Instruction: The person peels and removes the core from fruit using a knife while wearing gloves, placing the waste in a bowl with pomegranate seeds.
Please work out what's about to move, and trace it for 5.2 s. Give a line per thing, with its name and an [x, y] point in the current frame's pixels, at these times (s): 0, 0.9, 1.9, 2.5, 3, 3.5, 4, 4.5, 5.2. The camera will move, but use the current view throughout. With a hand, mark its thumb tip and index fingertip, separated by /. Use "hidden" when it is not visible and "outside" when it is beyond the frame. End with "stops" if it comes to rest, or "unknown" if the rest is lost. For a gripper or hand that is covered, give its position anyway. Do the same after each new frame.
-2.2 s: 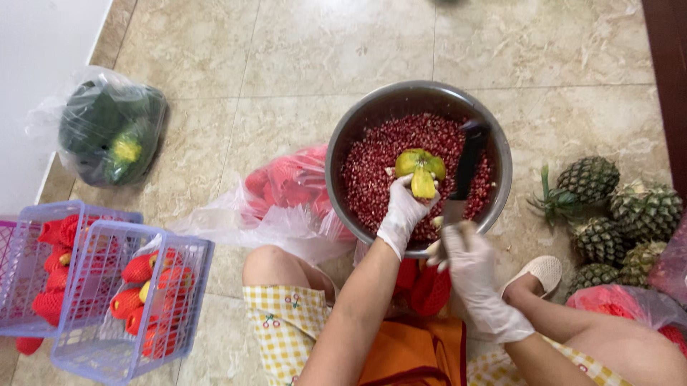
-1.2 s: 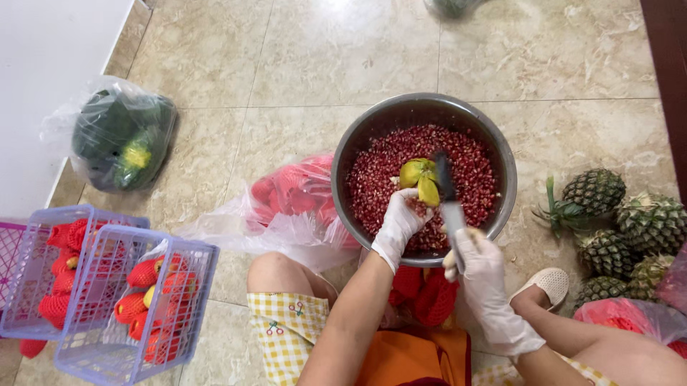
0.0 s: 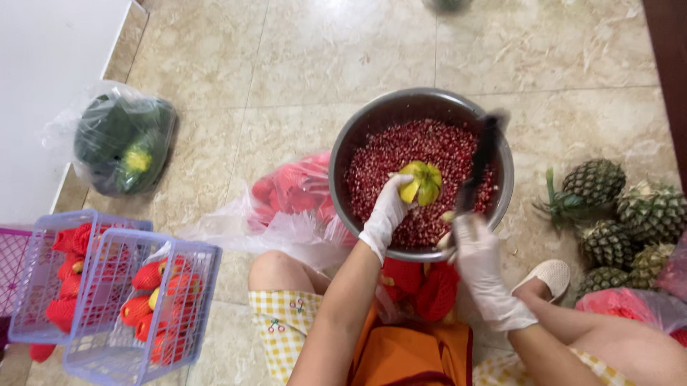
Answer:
black-handled knife: [470, 193] [442, 199] [421, 212] [432, 212] [429, 215] [434, 208] [492, 178] [460, 190] [445, 184]
right hand: [460, 224]/[448, 224] [446, 225]/[433, 228] [429, 244]/[419, 251] [443, 239]/[432, 246] [438, 241]/[428, 246] [443, 235]/[430, 241] [470, 222]/[452, 221] [466, 221]/[455, 224] [460, 229]/[450, 224]

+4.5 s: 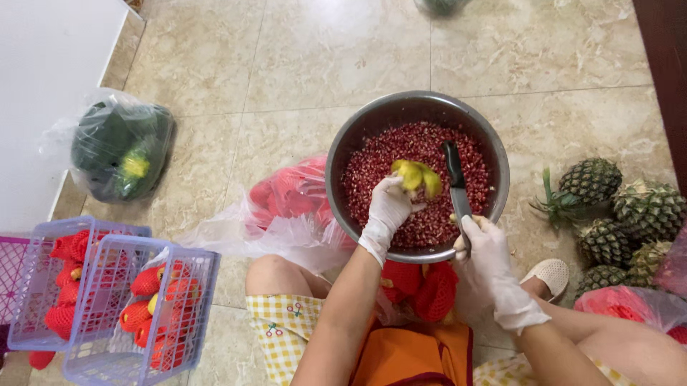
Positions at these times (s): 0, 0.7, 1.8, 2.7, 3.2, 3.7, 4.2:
black-handled knife: [457, 190] [441, 185] [431, 212] [447, 193] [441, 199] [439, 212] [466, 185]
left hand: [399, 181]/[409, 170] [403, 180]/[419, 173] [404, 176]/[420, 168] [402, 180]/[416, 174] [406, 182]/[419, 172] [403, 167]/[422, 169] [410, 171]/[415, 172]
right hand: [464, 221]/[453, 224] [458, 230]/[447, 225] [441, 239]/[429, 246] [450, 235]/[439, 234] [451, 233]/[440, 233] [448, 234]/[439, 243] [461, 229]/[449, 227]

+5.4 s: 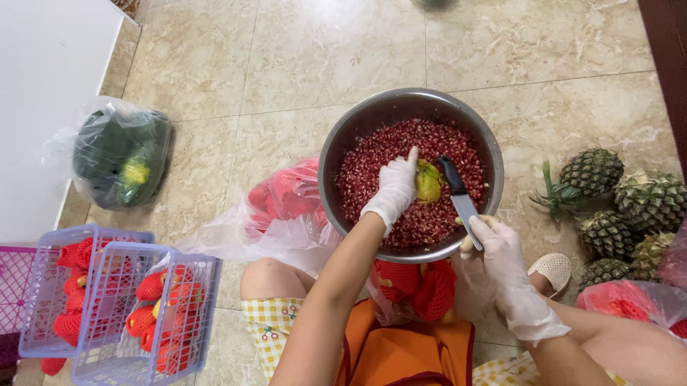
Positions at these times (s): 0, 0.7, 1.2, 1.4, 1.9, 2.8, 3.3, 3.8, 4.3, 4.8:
black-handled knife: [459, 196] [442, 193] [521, 177] [542, 205] [524, 228] [499, 218] [504, 217] [469, 229] [481, 214] [519, 232]
yellow-green pomegranate with split rind: [426, 182] [414, 178] [404, 176] [412, 190] [432, 224] [430, 244] [429, 246] [427, 254] [423, 244] [412, 207]
left hand: [407, 188]/[413, 146] [401, 176]/[393, 142] [398, 177]/[407, 182] [401, 194]/[407, 188] [414, 209]/[432, 206] [413, 210]/[429, 218] [421, 216]/[429, 217] [424, 227]/[429, 225] [411, 214]/[422, 218] [387, 202]/[402, 196]
right hand: [475, 220]/[466, 224] [455, 222]/[436, 227] [483, 211]/[480, 207] [480, 216]/[474, 213] [462, 218]/[466, 213] [444, 220]/[439, 211] [449, 211]/[446, 204] [432, 226]/[435, 218] [436, 216]/[436, 210] [457, 214]/[459, 208]

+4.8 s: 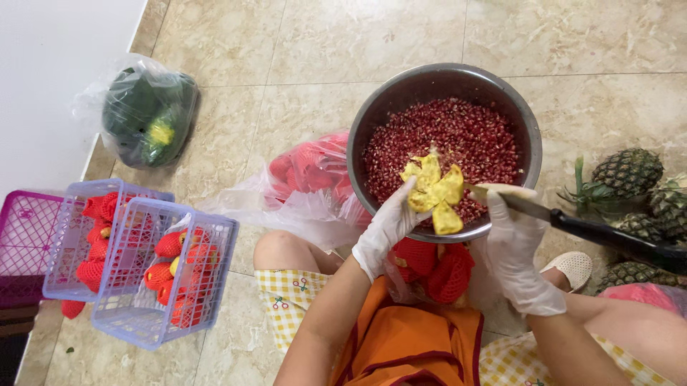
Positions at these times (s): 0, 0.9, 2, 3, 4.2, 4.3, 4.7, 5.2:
black-handled knife: [555, 217] [505, 224] [519, 201] [545, 185] [496, 232] [495, 234] stops
yellow-green pomegranate with split rind: [434, 191] [440, 179] [450, 192] [415, 254] stops
left hand: [411, 181]/[427, 177] [432, 184]/[432, 182] [429, 178]/[433, 168] [393, 231]/[394, 229] [407, 171]/[407, 169] [411, 168]/[412, 168] [414, 168]/[419, 168] [421, 174]/[425, 179]
right hand: [490, 195]/[493, 189] [457, 213]/[458, 207] [471, 200]/[461, 194] [491, 187]/[489, 191] [507, 196]/[495, 178] [504, 197]/[491, 180] [500, 198]/[489, 183] [498, 198]/[485, 184]

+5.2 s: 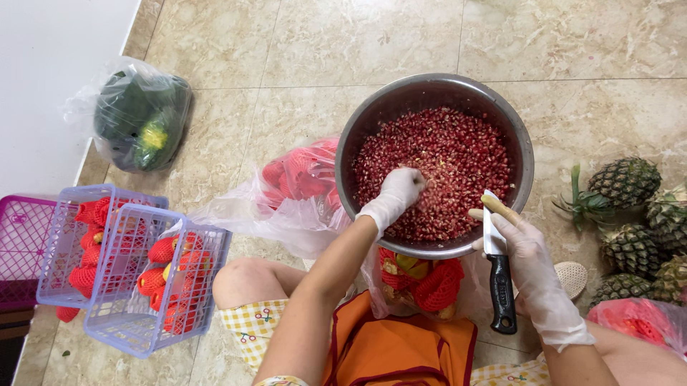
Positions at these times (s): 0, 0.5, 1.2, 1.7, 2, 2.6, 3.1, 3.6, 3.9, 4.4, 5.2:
black-handled knife: [497, 257] [495, 255] [476, 258] [473, 254] [475, 256] [480, 260] [477, 258] [479, 257] [483, 265] [479, 267] [497, 277]
small piece of pomegranate pith: hidden [423, 195] [436, 209] [443, 214] [444, 215] [436, 216] [440, 221] [440, 218] [441, 219] [439, 220] [418, 229]
left hand: [419, 182]/[423, 187] [422, 197]/[425, 191] [431, 204]/[437, 199] [437, 215]/[442, 207] [436, 213]/[442, 205] [448, 229]/[446, 208] [447, 233]/[448, 210] [445, 233]/[448, 211] [446, 231]/[450, 213] [444, 225]/[448, 218] [414, 226]/[412, 220]
right hand: [498, 216]/[485, 199] [494, 214]/[482, 195] [455, 225]/[455, 218] [453, 223]/[449, 217] [454, 222]/[447, 215] [450, 224]/[451, 219] [460, 217]/[452, 218] [458, 221]/[456, 218] [457, 223]/[459, 215] [451, 225]/[452, 225] [468, 236]/[457, 228]

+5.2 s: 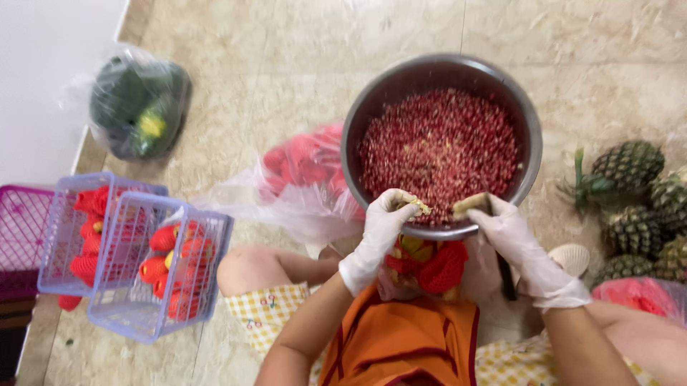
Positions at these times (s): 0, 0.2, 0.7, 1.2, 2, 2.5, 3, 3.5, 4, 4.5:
black-handled knife: [499, 252] [477, 259] [528, 278] [493, 289] [522, 304] [522, 308] [516, 305] [503, 299] stops
small piece of pomegranate pith: [421, 208] [424, 243] hidden hidden hidden hidden hidden hidden hidden hidden
clear plastic bag of peels and red foam nets: [425, 269] [425, 269] [427, 246] [426, 253] [427, 270] [429, 269] stops
left hand: [417, 205]/[414, 200] [420, 242]/[421, 239] [385, 239]/[384, 225] [409, 259]/[409, 252] [447, 256]/[451, 248] [446, 208]/[450, 203] [408, 156]/[408, 154] [413, 160]/[414, 159] [409, 156]/[413, 156] [434, 158]/[442, 156]
right hand: [470, 213]/[459, 207] [455, 253]/[445, 250] [475, 255]/[484, 247] [471, 275]/[459, 265] [479, 299]/[464, 289] [481, 301]/[468, 292] [476, 296]/[469, 288] [462, 294]/[460, 285] [457, 293]/[456, 285] [451, 291]/[451, 285]

